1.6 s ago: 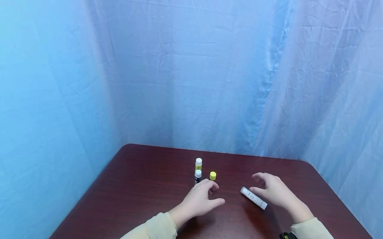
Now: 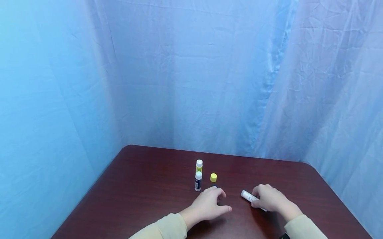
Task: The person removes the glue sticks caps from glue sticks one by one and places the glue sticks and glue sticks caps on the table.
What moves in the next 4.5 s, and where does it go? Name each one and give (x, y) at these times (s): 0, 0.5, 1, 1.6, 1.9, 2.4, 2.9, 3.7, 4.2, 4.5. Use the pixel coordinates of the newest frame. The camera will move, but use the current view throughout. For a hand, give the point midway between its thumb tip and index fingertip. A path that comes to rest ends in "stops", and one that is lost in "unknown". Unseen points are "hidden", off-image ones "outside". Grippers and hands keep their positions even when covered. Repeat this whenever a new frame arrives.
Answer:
white glue stick: (254, 200) (254, 201) (252, 198) (245, 192) (240, 194) (235, 196) (231, 189) (227, 190) (224, 191) (221, 194)
left hand: (229, 203) (229, 202) (228, 199) (221, 193) (216, 193) (206, 196) (201, 194) (197, 191) (199, 186) (203, 188)
right hand: (253, 201) (253, 203) (251, 200) (243, 194) (238, 195) (234, 196) (230, 191) (224, 193) (223, 195) (219, 199)

